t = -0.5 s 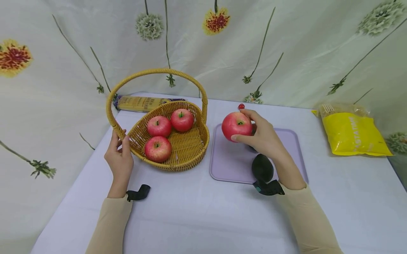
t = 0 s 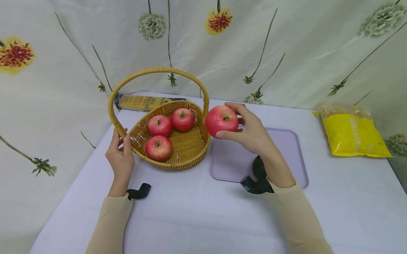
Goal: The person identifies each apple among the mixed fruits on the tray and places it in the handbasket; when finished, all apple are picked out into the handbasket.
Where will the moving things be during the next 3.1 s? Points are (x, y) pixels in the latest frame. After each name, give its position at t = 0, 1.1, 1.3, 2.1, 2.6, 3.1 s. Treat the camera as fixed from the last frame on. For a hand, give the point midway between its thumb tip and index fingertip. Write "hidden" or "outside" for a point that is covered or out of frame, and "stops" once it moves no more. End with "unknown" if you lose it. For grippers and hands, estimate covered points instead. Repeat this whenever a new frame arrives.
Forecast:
red apple: (221, 122) (189, 125) (187, 128) (181, 137) stops
right hand: (213, 118) (179, 123) (176, 125) (172, 134) stops

